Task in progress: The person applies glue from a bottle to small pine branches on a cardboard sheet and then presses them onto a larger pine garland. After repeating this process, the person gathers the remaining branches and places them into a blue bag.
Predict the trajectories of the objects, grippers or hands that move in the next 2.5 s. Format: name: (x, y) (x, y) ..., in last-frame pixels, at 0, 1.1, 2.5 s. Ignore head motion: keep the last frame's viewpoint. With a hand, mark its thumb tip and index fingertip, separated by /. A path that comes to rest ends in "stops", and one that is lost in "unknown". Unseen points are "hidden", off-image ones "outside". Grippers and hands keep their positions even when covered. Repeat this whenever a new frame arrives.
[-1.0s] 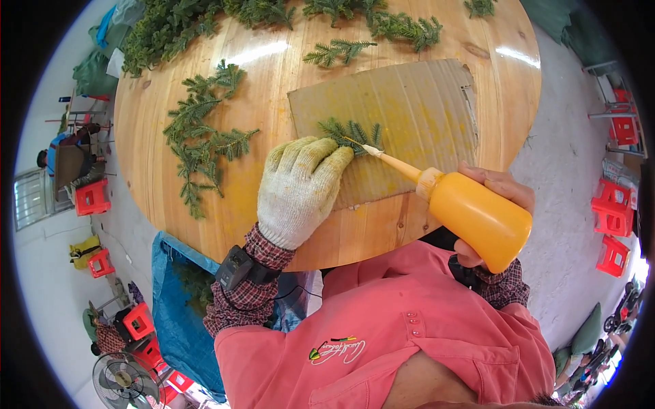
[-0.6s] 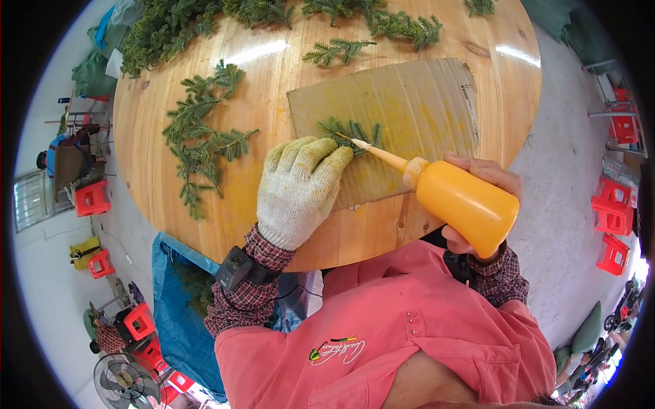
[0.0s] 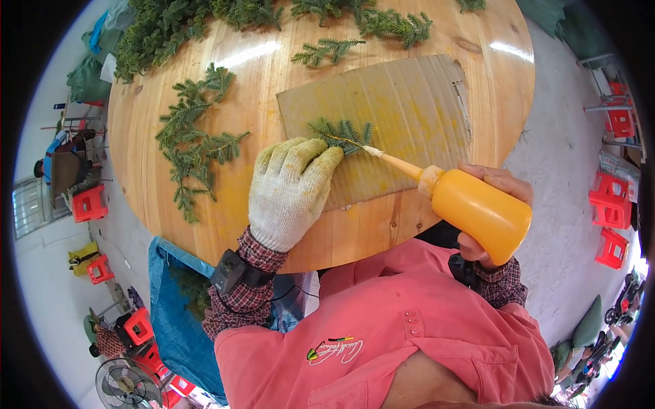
orange glue bottle: (475, 210) (523, 196) hidden
small pine sprig: (341, 136) (339, 135) (238, 174)
left hand: (323, 170)/(336, 151) (325, 150)/(329, 121) (187, 144)/(186, 140)
right hand: (455, 251)/(490, 175) (534, 223)/(519, 170) unknown

